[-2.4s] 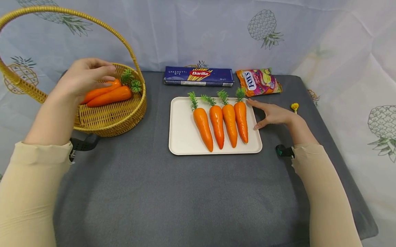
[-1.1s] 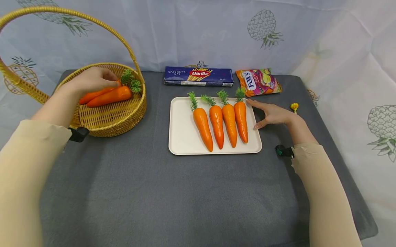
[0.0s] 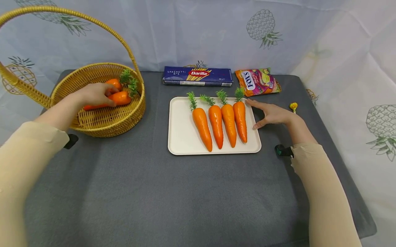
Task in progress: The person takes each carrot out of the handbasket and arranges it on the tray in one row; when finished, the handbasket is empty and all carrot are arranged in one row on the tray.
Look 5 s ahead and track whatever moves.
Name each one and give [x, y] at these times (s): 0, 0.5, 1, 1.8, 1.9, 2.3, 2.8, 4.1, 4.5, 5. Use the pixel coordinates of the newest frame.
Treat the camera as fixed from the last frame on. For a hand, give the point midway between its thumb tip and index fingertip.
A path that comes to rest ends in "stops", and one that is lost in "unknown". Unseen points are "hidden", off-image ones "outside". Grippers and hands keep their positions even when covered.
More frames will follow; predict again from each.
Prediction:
orange carrot with green leaves: [112, 101] [115, 100] [116, 93] [129, 98] [132, 99] [147, 105] [167, 117] [190, 126] [193, 126] [197, 125]
left hand: [113, 97] [117, 96] [118, 87] [130, 89] [133, 89] [147, 96] [168, 109] [189, 120] [193, 120] [197, 120]

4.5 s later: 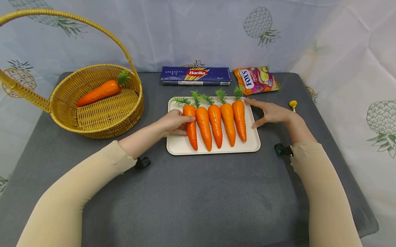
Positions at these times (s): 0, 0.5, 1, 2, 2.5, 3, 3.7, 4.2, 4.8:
left hand: [191, 120] [195, 120] [196, 123] [189, 120] [185, 108] [177, 92] [146, 73] [117, 65] [99, 56]

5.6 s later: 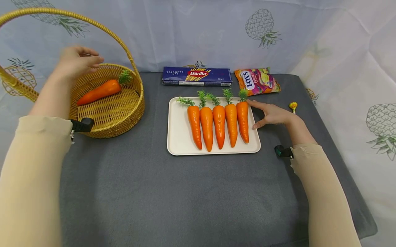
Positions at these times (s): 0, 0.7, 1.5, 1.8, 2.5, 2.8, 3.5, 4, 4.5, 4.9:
orange carrot with green leaves: [102, 91] [102, 91] [102, 92] [103, 92] [104, 93] [103, 90] [119, 89] [139, 93] [155, 100] [163, 107]
left hand: [98, 55] [104, 70] [104, 84] [103, 87] [102, 89] [102, 87] [117, 88] [137, 91] [154, 100] [162, 105]

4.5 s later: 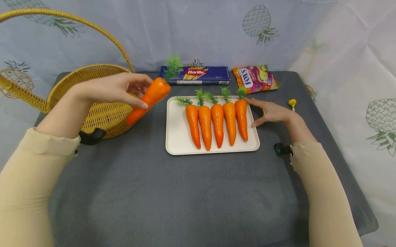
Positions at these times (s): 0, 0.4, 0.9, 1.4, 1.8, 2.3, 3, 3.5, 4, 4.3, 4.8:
orange carrot with green leaves: [150, 99] [158, 106] [167, 116] [171, 121] [172, 122] [176, 124] [178, 124] [180, 124] [180, 124] [180, 124] hidden
left hand: [150, 99] [159, 104] [168, 114] [172, 116] [173, 118] [177, 122] [179, 123] [177, 117] stops

